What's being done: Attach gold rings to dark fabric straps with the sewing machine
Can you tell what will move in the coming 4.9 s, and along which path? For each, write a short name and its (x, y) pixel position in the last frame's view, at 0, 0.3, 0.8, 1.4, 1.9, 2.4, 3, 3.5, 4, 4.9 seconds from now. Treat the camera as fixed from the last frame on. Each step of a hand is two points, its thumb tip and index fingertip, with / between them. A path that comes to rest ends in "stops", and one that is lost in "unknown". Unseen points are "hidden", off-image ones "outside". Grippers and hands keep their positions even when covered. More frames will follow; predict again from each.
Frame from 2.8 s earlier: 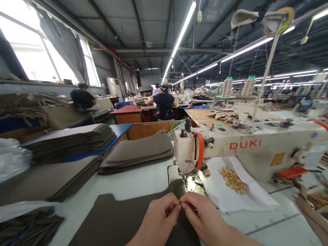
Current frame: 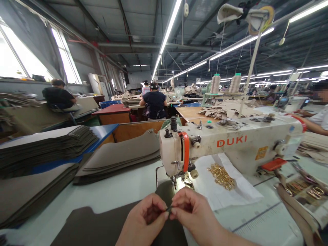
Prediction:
dark fabric panel: (118, 227) (118, 227) (116, 240) outside outside outside outside (116, 245) outside (128, 219)
short dark fabric strap: (169, 211) (170, 211) (173, 209) (174, 212) (174, 203) (175, 209) hidden hidden hidden hidden
left hand: (167, 215)/(163, 212) (165, 216)/(165, 218) (162, 218)/(169, 202) (168, 214)/(173, 215) (170, 208)/(174, 217) (169, 210)/(174, 217) (168, 208)/(175, 216) (169, 208)/(176, 216) (171, 206)/(177, 214) (174, 186)/(180, 193)
right hand: (172, 214)/(173, 208) (176, 214)/(173, 217) (176, 212)/(176, 213) (174, 209)/(175, 214) (177, 203)/(175, 210) (179, 214)/(181, 218) (190, 234)/(187, 230) (177, 236)/(179, 233) (177, 236)/(178, 233) (181, 206)/(182, 204)

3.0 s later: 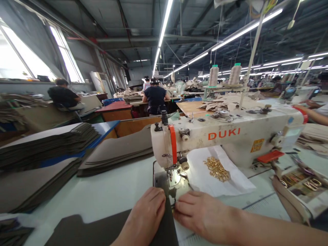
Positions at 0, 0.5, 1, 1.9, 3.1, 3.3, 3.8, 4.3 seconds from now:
dark fabric panel: (113, 234) (116, 227) (115, 227) (129, 203) (129, 204) (128, 203) (129, 195) (129, 195)
left hand: (161, 198)/(167, 205) (162, 198)/(168, 205) (163, 195)/(169, 203) (168, 178)/(174, 184) (165, 180)/(171, 178) (162, 186)/(171, 181) (159, 186)/(169, 181) (161, 183)/(168, 179)
right hand: (181, 220)/(179, 216) (169, 222)/(171, 220) (169, 221)/(171, 219) (175, 195)/(176, 194) (175, 194)/(175, 193) (175, 199)/(174, 197) (173, 198)/(175, 196) (173, 195)/(174, 194)

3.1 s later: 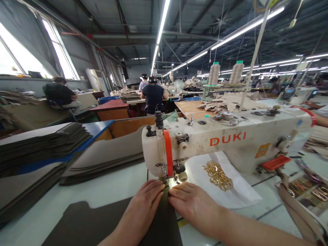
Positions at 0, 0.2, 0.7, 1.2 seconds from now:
dark fabric panel: (115, 224) (114, 222) (117, 210) (118, 210)
left hand: (160, 191)/(167, 189) (157, 198)/(167, 191) (153, 198)/(165, 190) (155, 195)/(164, 188)

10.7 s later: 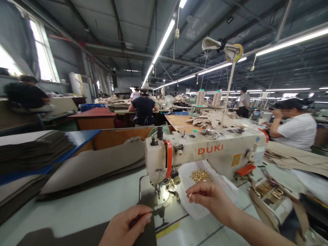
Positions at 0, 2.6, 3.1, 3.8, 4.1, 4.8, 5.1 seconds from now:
dark fabric panel: (92, 238) (92, 238) (92, 238) (92, 238) (92, 238) outside outside
short dark fabric strap: (159, 210) (148, 219) (152, 214) (151, 218) (152, 221) (155, 222) (156, 215)
small gold ring: (190, 197) (150, 217) (150, 217) (150, 219) (150, 224) hidden hidden
left hand: (150, 216)/(153, 218) (149, 221)/(146, 224) (151, 221)/(146, 223) (148, 223)/(146, 222) (145, 220)/(147, 217) (148, 229)/(153, 222) (153, 219)/(156, 227)
right hand: (188, 199)/(185, 197) (149, 230)/(151, 221) (157, 218)/(157, 221) (155, 220)/(153, 223) (160, 224)/(158, 226) (154, 220)/(156, 221) (156, 218)/(158, 223)

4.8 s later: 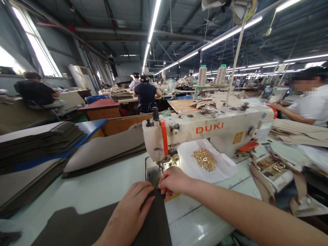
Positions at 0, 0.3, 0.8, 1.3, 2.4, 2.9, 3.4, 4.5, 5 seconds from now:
dark fabric panel: (102, 227) (104, 226) (103, 228) (105, 229) (107, 219) (108, 216) (107, 218) (122, 190) (123, 190)
left hand: (152, 196)/(156, 191) (155, 189)/(159, 195) (155, 188)/(160, 192) (156, 187)/(160, 192) (155, 187)/(159, 193) (156, 187)/(160, 192) (155, 187)/(160, 192) (160, 170)/(164, 173) (159, 169)/(164, 173)
right hand: (158, 190)/(159, 191) (159, 188)/(160, 192) (166, 188)/(162, 191) (165, 192)/(166, 197) (161, 210)/(164, 211) (162, 210)/(163, 211) (162, 203)/(160, 201) (166, 187)/(165, 185) (166, 186)/(165, 185)

